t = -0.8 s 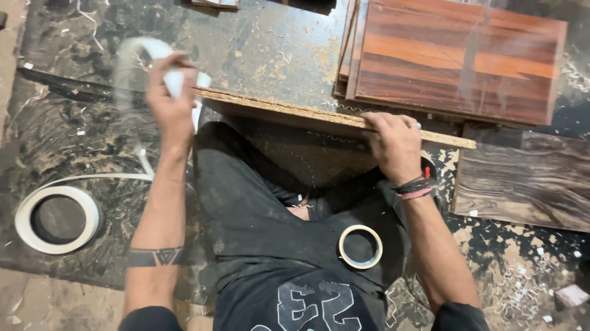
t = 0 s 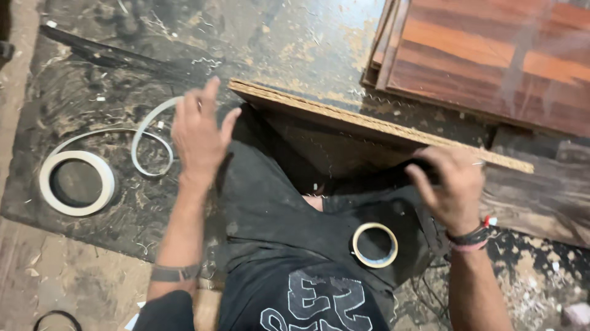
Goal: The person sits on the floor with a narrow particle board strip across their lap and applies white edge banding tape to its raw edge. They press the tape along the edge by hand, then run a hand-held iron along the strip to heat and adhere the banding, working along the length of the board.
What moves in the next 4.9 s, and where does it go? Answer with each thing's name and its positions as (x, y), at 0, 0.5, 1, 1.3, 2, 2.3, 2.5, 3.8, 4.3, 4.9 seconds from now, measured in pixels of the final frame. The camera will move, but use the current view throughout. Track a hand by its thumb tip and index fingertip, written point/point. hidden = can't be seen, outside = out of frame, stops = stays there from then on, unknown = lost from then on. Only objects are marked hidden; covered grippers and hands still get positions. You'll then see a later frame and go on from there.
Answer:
particle board panel: (378, 131) (410, 140) (421, 147) (421, 147) (421, 147) (421, 147) (421, 147) (413, 144) (416, 149) (418, 143)
cream masking tape roll: (374, 245) (367, 232) (319, 155) (314, 155) (302, 152) (301, 151) (300, 151) (297, 151) (281, 169) (376, 254)
left hand: (241, 115)/(218, 80) (281, 120)/(276, 103) (313, 149)/(311, 136) (312, 148)/(309, 135) (311, 113)/(305, 112) (306, 114)/(303, 98) (310, 110)/(307, 100) (306, 130)/(298, 120) (303, 138)/(294, 122) (222, 87)/(222, 76)
right hand: (405, 171)/(414, 157) (370, 253)/(371, 239) (320, 173)/(324, 165) (315, 164)/(320, 159) (302, 137)/(293, 151) (306, 137)/(294, 152) (305, 136)/(294, 151) (306, 135)/(291, 149) (291, 158)/(284, 173) (370, 281)/(374, 267)

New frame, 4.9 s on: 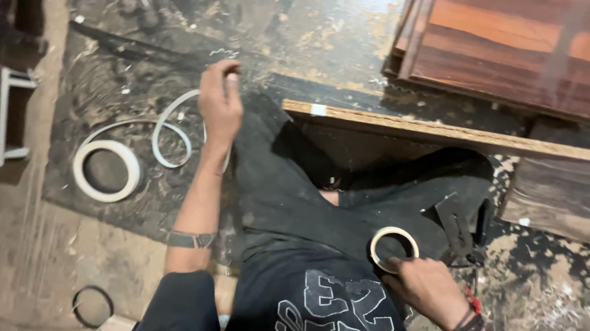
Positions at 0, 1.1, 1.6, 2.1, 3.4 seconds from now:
particle board panel: (442, 136) (438, 131) (410, 123) (407, 123) (402, 123)
white edge banding strip with roll: (159, 131) (166, 121) (231, 57) (250, 92) (285, 88)
left hand: (237, 78)/(238, 68) (163, 107)/(146, 106) (413, 127)/(423, 108) (412, 127)/(421, 111) (507, 160)/(526, 139)
right hand: (386, 278)/(391, 264) (478, 147)/(491, 135) (456, 143)/(495, 107) (467, 140)/(475, 126) (572, 166)/(577, 150)

